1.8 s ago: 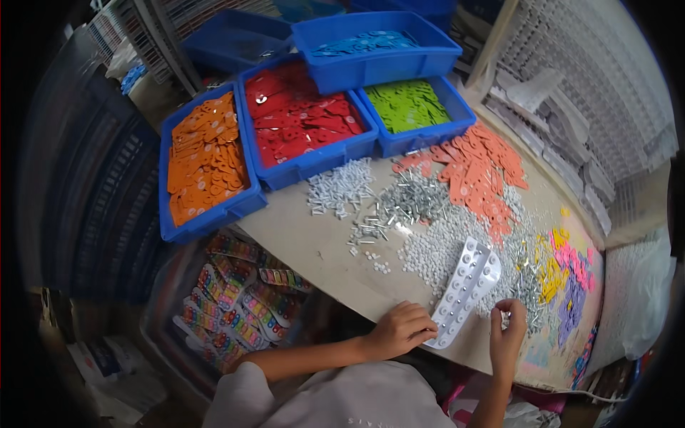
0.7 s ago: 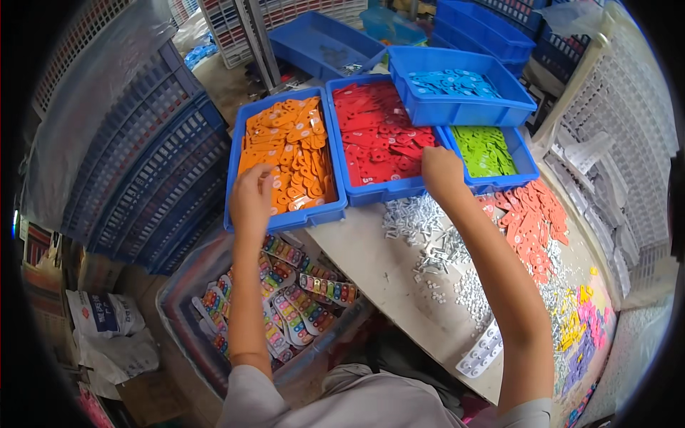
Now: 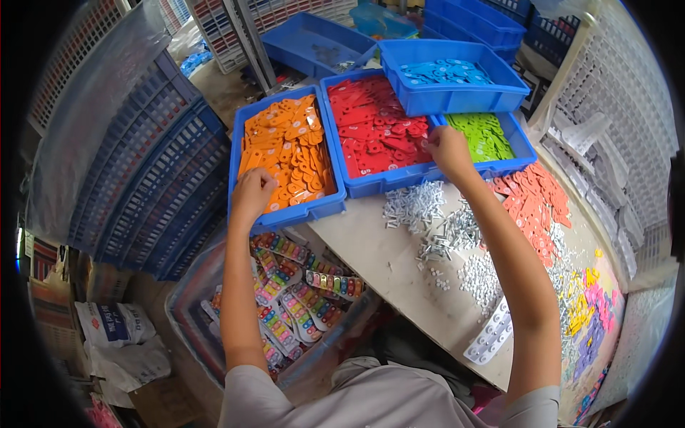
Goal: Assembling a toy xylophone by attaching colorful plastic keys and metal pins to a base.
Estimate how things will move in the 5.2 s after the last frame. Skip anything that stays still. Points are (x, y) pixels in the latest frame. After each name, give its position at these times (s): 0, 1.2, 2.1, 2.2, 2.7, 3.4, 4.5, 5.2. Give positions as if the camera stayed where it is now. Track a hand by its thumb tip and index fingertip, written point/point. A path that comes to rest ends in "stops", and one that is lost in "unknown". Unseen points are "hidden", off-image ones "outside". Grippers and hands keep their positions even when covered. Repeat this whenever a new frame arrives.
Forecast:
red key: (424, 144) (511, 289) (520, 291) stops
green key: hidden hidden hidden hidden hidden (520, 144) (534, 336) (517, 309)
left hand: (273, 180)/(267, 182) (505, 269)/(501, 264) (468, 93)/(466, 76) (422, 81)/(419, 69) (417, 96)/(414, 98) (423, 50)/(422, 54) (488, 291)/(484, 287) (489, 283)/(488, 280)
right hand: (427, 146)/(433, 141) (516, 295)/(521, 291) (521, 290)/(533, 274) (519, 256)/(528, 241) (467, 149)/(480, 144) (514, 150)/(510, 149) (508, 348)/(518, 347) (503, 316)/(509, 313)

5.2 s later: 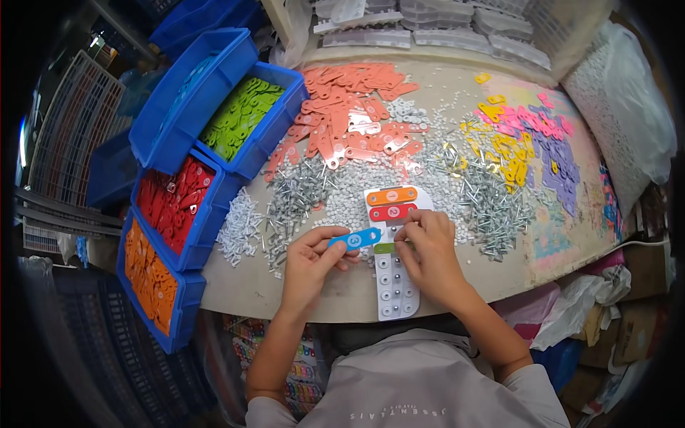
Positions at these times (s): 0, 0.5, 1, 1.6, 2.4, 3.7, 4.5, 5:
blue key: (354, 240) (394, 228) stops
salmon key: hidden hidden hidden hidden (390, 249) (399, 260) stops
yellow key: hidden hidden hidden hidden hidden (446, 267) (399, 278) (399, 277)
left hand: (343, 241)/(344, 236) (381, 228)/(377, 227) (382, 218)/(371, 215) (324, 151)/(308, 158) (385, 261)/(389, 247) (391, 257)/(384, 258) (384, 277)/(365, 256) (382, 280)/(366, 254)
right hand: (401, 248)/(404, 241) (401, 247)/(415, 214) (401, 247)/(415, 214) (466, 198)/(474, 183) (527, 176)/(532, 179) (463, 270)/(467, 269) (397, 281)/(399, 266) (414, 276)/(424, 268)

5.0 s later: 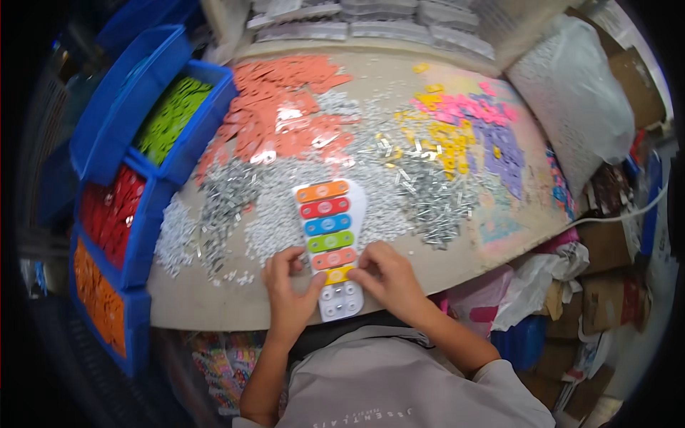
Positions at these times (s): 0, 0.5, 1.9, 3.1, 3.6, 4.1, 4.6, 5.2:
purple key: hidden hidden hidden (367, 285) (339, 311) stops
left hand: (322, 279)/(302, 253) (293, 273)/(287, 266) (323, 295)/(303, 271) (311, 295)/(294, 275) (336, 308)/(307, 277) (238, 280)/(233, 275) (187, 266)/(184, 264) (239, 277)/(236, 274)
right hand: (355, 273)/(365, 264) (478, 159)/(480, 154) (345, 291)/(361, 278) (377, 278)/(382, 273) (361, 305)/(367, 297) (386, 278)/(391, 284) (426, 245)/(427, 243) (483, 194)/(484, 193)

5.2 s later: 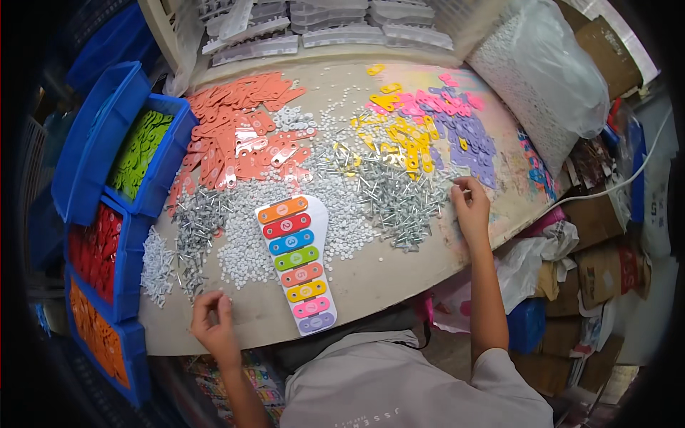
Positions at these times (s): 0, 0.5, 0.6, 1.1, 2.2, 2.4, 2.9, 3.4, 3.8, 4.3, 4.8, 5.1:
small white pin: hidden (251, 254) (257, 238) (268, 213) stops
small white pin: hidden (433, 174) (387, 184) (304, 200) stops
small white pin: hidden hidden hidden hidden hidden hidden hidden (187, 248) (264, 232) (273, 230) hidden hidden
left hand: (220, 299)/(217, 295) (249, 258)/(253, 252) (254, 237)/(258, 232) (271, 209)/(274, 210) (198, 220)/(197, 217) (174, 245)/(171, 242) (179, 251)/(175, 250) (194, 245)/(194, 245) (271, 229)/(276, 225) (283, 221)/(273, 214) (296, 220)/(279, 216) (291, 220)/(276, 216)
right hand: (455, 189)/(457, 187) (432, 178)/(431, 183) (388, 186)/(388, 190) (313, 194)/(313, 198) (422, 159)/(424, 159) (466, 178)/(468, 173) (461, 182)/(462, 180) (457, 177)/(457, 175) (334, 212)/(331, 211) (320, 211)/(325, 200) (313, 213)/(330, 208) (311, 214)/(326, 204)

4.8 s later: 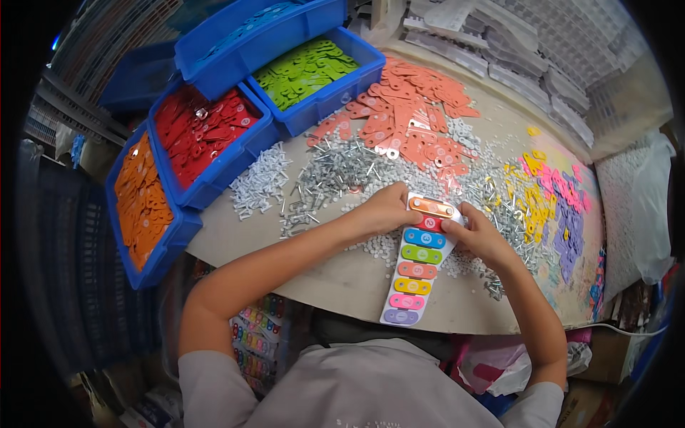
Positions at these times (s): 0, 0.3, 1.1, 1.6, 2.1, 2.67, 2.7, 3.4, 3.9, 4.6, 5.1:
small white pin: hidden hidden hidden (289, 146) (412, 251) (411, 235) (411, 235) hidden hidden hidden (413, 235)
small white pin: hidden hidden hidden hidden (439, 259) (439, 241) (438, 241) hidden hidden hidden (441, 241)
left hand: (420, 219)/(407, 207) (416, 216)/(404, 205) (291, 170)/(293, 166) (295, 170)/(293, 171) (398, 253)/(401, 250) (408, 231)/(402, 218) (409, 231)/(401, 216) (412, 231)/(403, 213) (276, 187)/(273, 184) (317, 227)/(320, 222) (396, 250)/(397, 250)
right hand: (442, 223)/(452, 225) (439, 222)/(449, 220) (546, 273)/(550, 269) (543, 267)/(545, 265) (443, 260)/(439, 258) (439, 241)/(444, 234) (438, 241)/(448, 231) (437, 238)/(451, 216) (548, 272)/(549, 270) (552, 265)/(554, 265) (453, 268)/(457, 266)

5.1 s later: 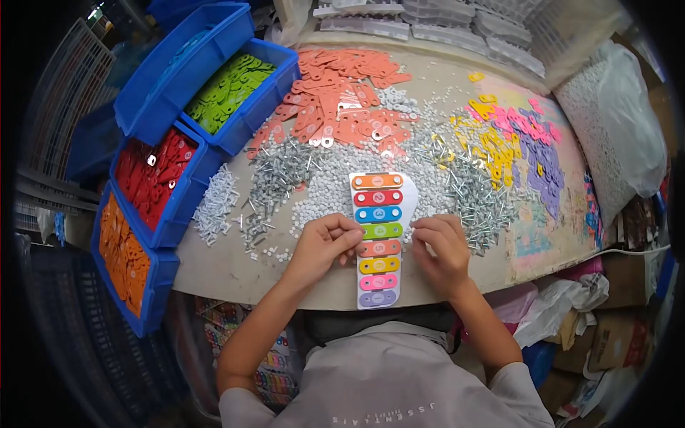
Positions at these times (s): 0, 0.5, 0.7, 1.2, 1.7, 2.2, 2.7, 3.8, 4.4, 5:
small white pin: (411, 230) (399, 228) (398, 228) (397, 228) (396, 229) (396, 229) (396, 229) (396, 229) hidden hidden
left hand: (358, 234)/(359, 233) (363, 229)/(363, 230) (369, 231)/(358, 218) (374, 227)/(361, 218) (283, 200)/(278, 197) (230, 203)/(227, 202) (276, 225)/(273, 224) (370, 248)/(360, 228) (381, 248)/(371, 226) (236, 218)/(234, 216)
right hand: (422, 236)/(423, 233) (405, 234)/(411, 230) (403, 229)/(416, 234) (397, 228)/(400, 231) (427, 229)/(428, 230) (504, 213)/(508, 208) (532, 202)/(536, 197) (399, 246)/(406, 252) (399, 244)/(401, 260) (443, 235)/(441, 234)

